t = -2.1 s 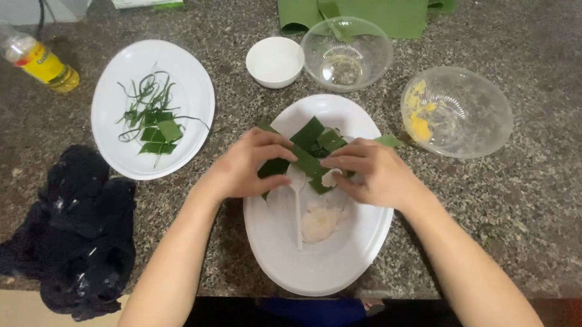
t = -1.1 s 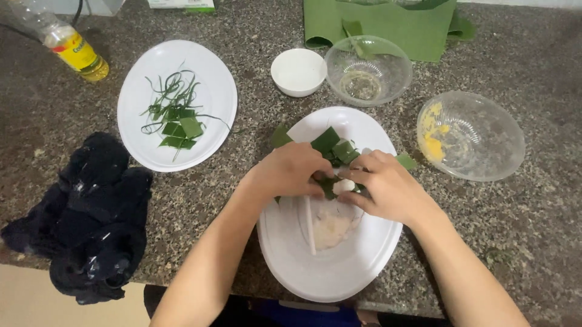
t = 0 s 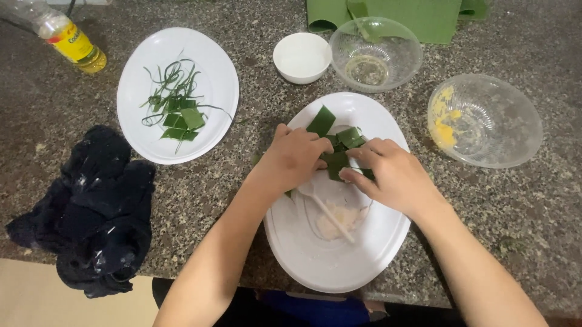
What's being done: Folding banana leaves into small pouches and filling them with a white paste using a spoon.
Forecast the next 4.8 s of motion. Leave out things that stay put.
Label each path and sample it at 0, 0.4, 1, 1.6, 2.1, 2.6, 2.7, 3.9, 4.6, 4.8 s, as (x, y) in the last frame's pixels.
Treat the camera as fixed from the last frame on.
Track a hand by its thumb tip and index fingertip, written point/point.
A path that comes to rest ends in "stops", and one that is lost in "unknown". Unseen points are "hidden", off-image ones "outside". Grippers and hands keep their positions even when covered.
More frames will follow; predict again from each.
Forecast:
banana leaf strip with white paste filling: (346, 169) (356, 175) (378, 173) (434, 138) (377, 162) (355, 175) (354, 175) (413, 175) stops
plain banana leaf strip: (329, 145) (336, 139) (320, 143) (284, 140) stops
white plastic spoon: (323, 209) (323, 209) (323, 209) (323, 209) (323, 209) (323, 209) (323, 209) (339, 219) (377, 102) (427, 84)
clear bowl with yellow paste: (484, 120) (484, 120) (484, 120) (484, 120) (484, 120) (484, 120) (484, 120) (492, 108) (466, 103) (462, 102)
left hand: (326, 163)/(324, 151) (325, 139)/(321, 133) (312, 147)/(318, 121) (358, 176)/(365, 131) (348, 152)/(362, 124) (351, 157)/(355, 128) (351, 156)/(354, 128) (318, 203)/(329, 202) (381, 121)/(373, 131) (430, 92)/(421, 95)
right hand: (344, 174)/(351, 157) (348, 173)/(359, 146) (371, 180)/(379, 178) (427, 144)/(438, 168) (369, 172)/(383, 195) (364, 168)/(364, 178) (370, 160)/(366, 176) (436, 121)/(439, 137) (439, 120)/(438, 143) (452, 119)/(450, 146)

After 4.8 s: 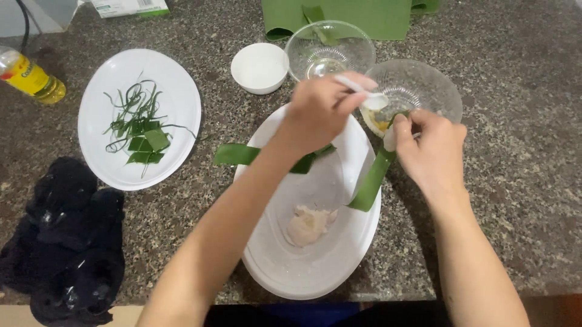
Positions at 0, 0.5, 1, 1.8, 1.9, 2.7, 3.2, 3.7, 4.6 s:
banana leaf strip with white paste filling: (376, 173) (375, 167) (382, 149) (349, 185) (350, 187) (340, 179) stops
white plastic spoon: (360, 91) (375, 94) (338, 78) (310, 156) (310, 158) (300, 153) (306, 150) (308, 151) (271, 118)
left hand: (371, 95)/(366, 98) (377, 95)/(370, 97) (338, 76)/(332, 69) (310, 163)/(304, 166) (309, 165)/(303, 170) (301, 158)/(296, 159) (311, 152)/(305, 151) (310, 151)/(304, 149) (283, 115)/(278, 111)
right hand: (402, 117)/(404, 143) (407, 113)/(404, 143) (423, 103)/(417, 133) (367, 135)/(358, 152) (367, 136)/(361, 153) (359, 135)/(352, 147) (356, 136)/(350, 146) stops

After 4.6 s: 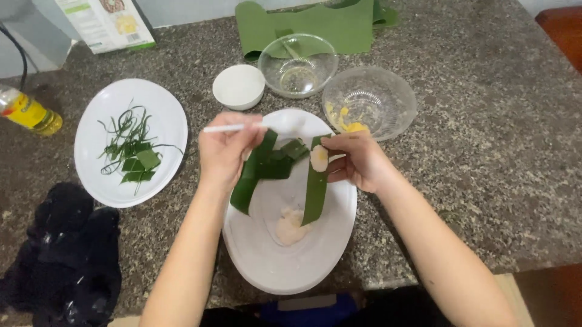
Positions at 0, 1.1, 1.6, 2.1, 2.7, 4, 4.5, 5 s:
banana leaf strip with white paste filling: (316, 180) (312, 179) (291, 175) (287, 155) (285, 151) (289, 148) (292, 155) (299, 156)
white plastic spoon: (246, 126) (345, 105) stops
left hand: (256, 123)/(252, 120) (298, 175)/(301, 176) (284, 160)/(294, 164) (291, 161)/(271, 160) (289, 157)/(283, 142) (275, 149)/(278, 143) (280, 153)/(287, 147) (283, 158)/(282, 150)
right hand: (323, 140)/(318, 149) (333, 139)/(322, 145) (311, 153)/(310, 168) (298, 179)/(296, 169) (306, 159)/(310, 136) (311, 152)/(313, 133) (306, 158)/(311, 148) (303, 159)/(308, 148)

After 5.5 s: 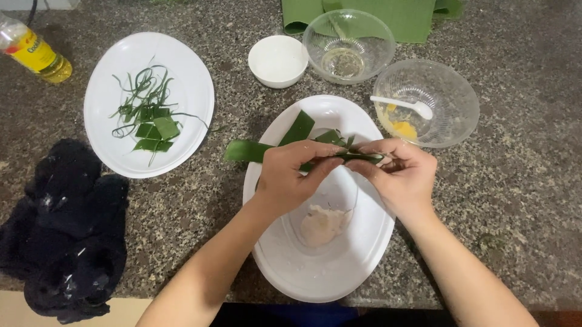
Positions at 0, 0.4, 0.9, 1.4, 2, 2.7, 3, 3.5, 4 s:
banana leaf strip with white paste filling: (355, 157) (346, 160) (344, 158) (347, 154) (341, 162) (356, 149) (361, 147) (357, 148) (346, 165)
thin banana leaf string: (189, 114) (189, 114) (189, 114) (189, 114) (189, 114) (179, 115) (181, 113) (205, 104) (350, 147)
left hand: (340, 154)/(338, 150) (334, 156)/(334, 158) (329, 151)/(330, 162) (341, 156)/(333, 154) (333, 156)/(328, 157) (214, 126)/(211, 129) (220, 140)/(210, 134) (212, 99)/(216, 95) (340, 165)/(329, 166)
right hand: (353, 160)/(367, 147) (351, 162)/(365, 153) (346, 163)/(361, 153) (352, 160)/(361, 145) (340, 164)/(342, 157) (356, 153)/(356, 155) (358, 149)/(360, 152) (359, 145)/(356, 154) (346, 162)/(350, 155)

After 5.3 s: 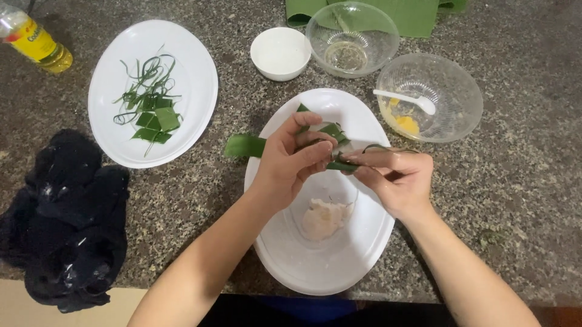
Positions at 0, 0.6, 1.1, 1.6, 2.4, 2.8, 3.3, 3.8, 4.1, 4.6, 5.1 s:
banana leaf strip with white paste filling: (344, 165) (335, 173) (320, 192) (339, 164) (335, 210) (330, 222) (332, 212) (335, 206) (337, 204) (341, 204) (343, 185)
thin banana leaf string: (356, 152) (320, 176) (330, 162) (324, 175) (328, 164) (325, 186) (331, 170) (332, 171) (332, 162) (333, 159) (347, 158)
left hand: (326, 145)/(320, 123) (323, 145)/(331, 130) (333, 151)/(336, 151) (314, 158)/(316, 155) (323, 157)/(321, 157) (323, 148)/(312, 155) (334, 165)/(341, 155) (332, 161)/(330, 159) (318, 146)/(314, 146) (222, 86)/(204, 56) (330, 149)/(328, 144)
right hand: (349, 169)/(355, 156) (346, 170)/(348, 162) (329, 183)/(329, 176) (345, 147)/(339, 148) (334, 169)/(322, 180) (330, 176)/(325, 201) (337, 168)/(330, 193) (335, 167)/(330, 191) (335, 166)/(326, 183) (340, 166)/(336, 182) (364, 147)/(337, 155)

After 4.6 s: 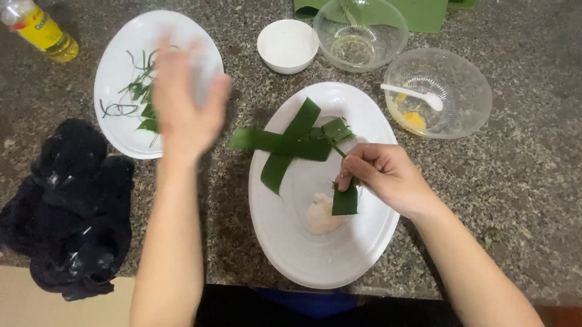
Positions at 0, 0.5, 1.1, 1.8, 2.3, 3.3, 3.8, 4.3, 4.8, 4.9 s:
banana leaf strip with white paste filling: (345, 200) (347, 181) (352, 134) (355, 139) (360, 167) (346, 178) (343, 179) (337, 178) (339, 170) (338, 170)
thin banana leaf string: (340, 153) (353, 154) (373, 154) (367, 142) (365, 159) (348, 161) (347, 158) (344, 158) (344, 152) (345, 152)
left hand: (228, 78)/(211, 47) (335, 144)/(334, 138) (349, 151)/(346, 151) (342, 139)/(337, 143) (342, 152)/(347, 152) (345, 160)/(339, 152) (343, 166)/(345, 153) (341, 160)/(339, 152) (339, 151)/(337, 147) (338, 149)/(332, 143)
right hand: (345, 161)/(341, 177) (369, 143)/(342, 150) (367, 138)/(372, 135) (368, 150)/(372, 143) (374, 154)/(376, 153) (348, 166)/(358, 152) (336, 165)/(346, 148) (343, 163)/(345, 148) (347, 157)/(349, 149) (349, 158)/(351, 149)

